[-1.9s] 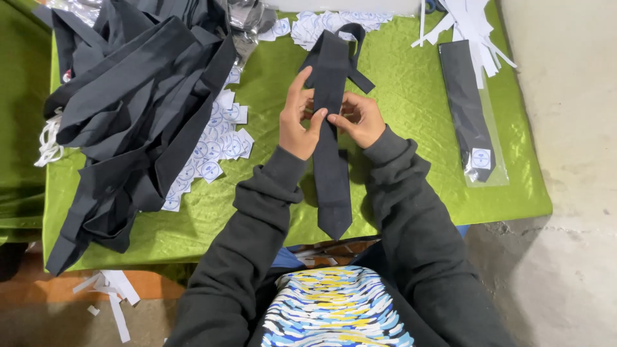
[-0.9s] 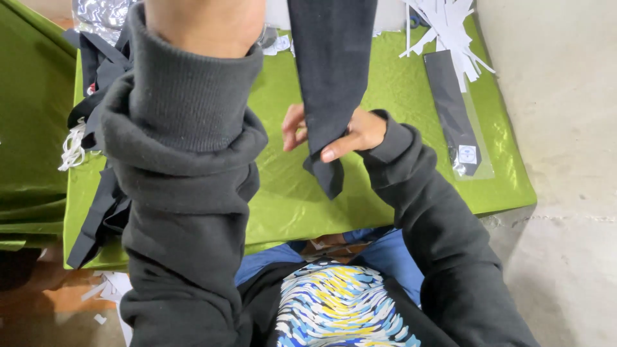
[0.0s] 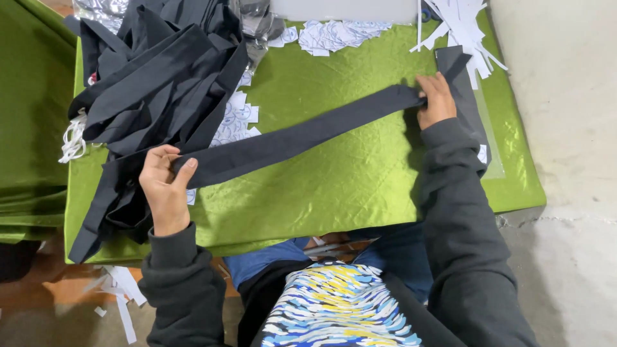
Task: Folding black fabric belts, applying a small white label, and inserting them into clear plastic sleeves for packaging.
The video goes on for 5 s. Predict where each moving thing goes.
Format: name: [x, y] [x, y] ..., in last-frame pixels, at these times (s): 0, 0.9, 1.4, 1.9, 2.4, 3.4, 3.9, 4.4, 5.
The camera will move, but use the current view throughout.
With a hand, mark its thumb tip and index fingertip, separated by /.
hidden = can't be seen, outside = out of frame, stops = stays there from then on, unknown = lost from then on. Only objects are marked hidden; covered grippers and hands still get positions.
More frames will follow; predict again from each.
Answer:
black fabric tie-shaped belt: [304, 136] [310, 140] [299, 147] [298, 145] [298, 144] [296, 147] [306, 151] [310, 147] [305, 152]
left hand: [193, 160]/[176, 154] [190, 202]/[187, 203] [171, 216]/[156, 208] [171, 221]/[156, 211] [179, 222]/[158, 207] [172, 220]/[153, 211] [188, 221]/[170, 207] [218, 215]/[218, 204] [336, 186]/[318, 148]
right hand: [426, 105]/[419, 76] [423, 71]/[436, 60] [410, 79]/[422, 67] [413, 74]/[419, 76] [383, 91]/[384, 80] [386, 100]/[392, 106] [404, 93]/[409, 97] [417, 93]/[411, 88] [326, 153]/[313, 133]

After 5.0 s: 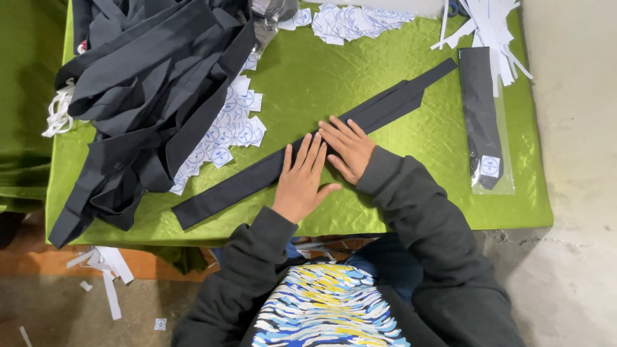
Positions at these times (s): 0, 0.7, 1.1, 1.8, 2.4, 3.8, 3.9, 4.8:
left hand: [338, 188]/[323, 147] [342, 186]/[326, 148] [342, 185]/[327, 149] [331, 185]/[323, 149] [331, 185]/[323, 150] [359, 154]/[354, 129] stops
right hand: [331, 153]/[318, 130] [364, 117]/[375, 89] [366, 120]/[369, 95] [428, 77]/[443, 62] [428, 94]/[433, 68] [407, 88]/[402, 89] [398, 94]/[387, 97] [400, 94]/[376, 88]

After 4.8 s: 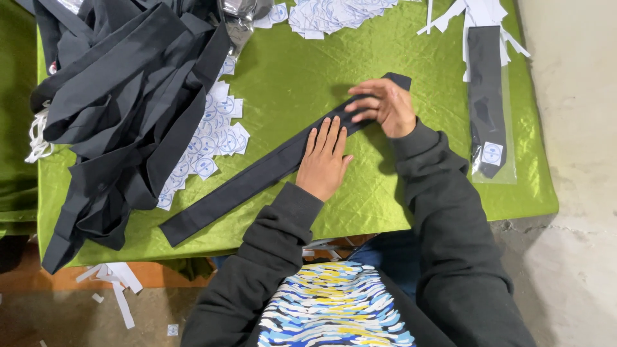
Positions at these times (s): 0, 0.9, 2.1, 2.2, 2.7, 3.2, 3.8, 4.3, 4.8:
left hand: [352, 156]/[344, 127] [351, 156]/[341, 128] [351, 154]/[345, 127] [352, 155]/[344, 128] [352, 155]/[344, 125] [352, 156]/[344, 126] [278, 170]/[270, 154] [172, 221]/[152, 214] [176, 221]/[152, 215]
right hand: [387, 90]/[362, 85] [396, 79]/[402, 64] [401, 88]/[379, 74] [377, 104]/[346, 90] [399, 86]/[383, 75] [452, 66]/[440, 51] [379, 88]/[380, 88] [372, 94]/[374, 93] [362, 97]/[367, 89]

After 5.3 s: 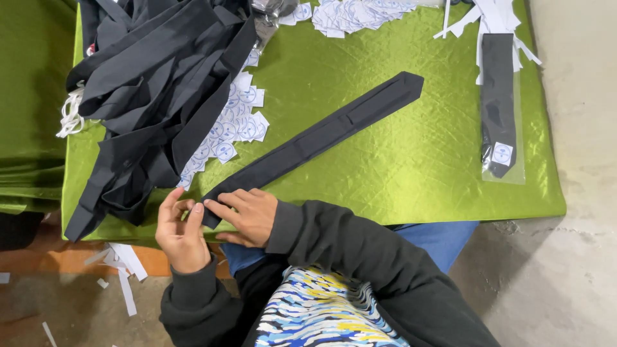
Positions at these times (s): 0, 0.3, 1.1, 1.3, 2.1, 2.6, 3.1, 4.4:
black fabric tie-shaped belt: [308, 144] [322, 136] [358, 119] [366, 121] [340, 110] [344, 103] [350, 116] [341, 128]
left hand: [198, 206]/[179, 191] [219, 205]/[202, 182] [321, 181]/[320, 162] [335, 181]/[338, 163] [341, 93]/[333, 80] [344, 108]/[340, 83] [351, 106]/[355, 95] [341, 96]/[336, 107]
right hand: [219, 231]/[208, 201] [264, 171]/[258, 157] [403, 91]/[428, 65] [387, 81]/[407, 56] [374, 86]/[363, 100] [343, 79]/[348, 86] [368, 70]/[366, 89] [341, 87]/[340, 92]

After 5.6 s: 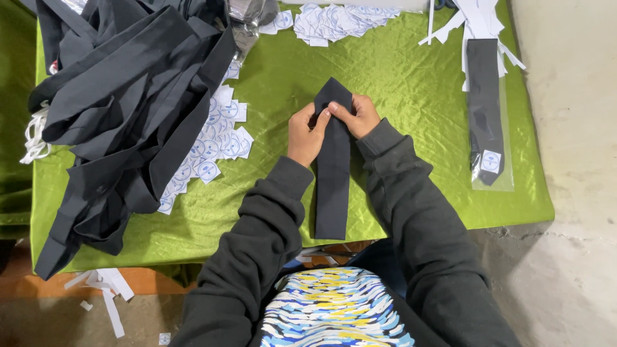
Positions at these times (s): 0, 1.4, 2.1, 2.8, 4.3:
black fabric tie-shaped belt: [333, 159] [333, 151] [338, 138] [343, 129] [335, 118]
left hand: [329, 105]/[330, 116] [324, 107]/[328, 115] [327, 105]/[332, 116] [337, 118]/[337, 106] [329, 107]/[334, 97]
right hand: [329, 99]/[336, 113] [344, 91]/[345, 112] [349, 87]/[346, 109] [348, 90]/[344, 97] [333, 95]/[338, 114]

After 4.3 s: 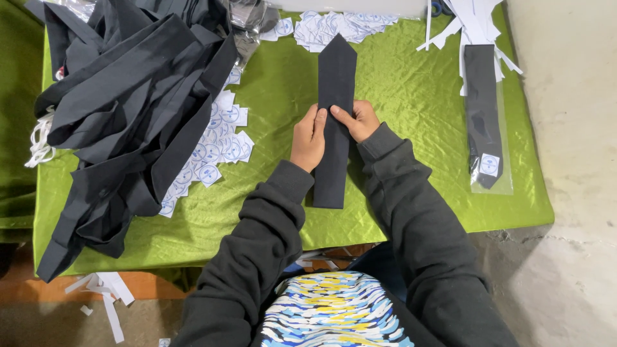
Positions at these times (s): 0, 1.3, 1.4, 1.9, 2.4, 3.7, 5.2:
black fabric tie-shaped belt: [334, 123] [334, 119] [339, 119] [334, 111] [335, 105] [339, 99] [337, 59]
left hand: [327, 112]/[331, 102] [323, 114]/[333, 113] [342, 120]/[341, 104] [331, 115]/[323, 88] [333, 116]/[326, 92] [336, 122]/[334, 96] [335, 120]/[326, 104]
right hand: [331, 101]/[336, 119] [334, 99]/[335, 117] [348, 91]/[343, 114] [329, 103]/[334, 112] [337, 101]/[341, 117] [345, 96]/[343, 112] [334, 106]/[338, 124]

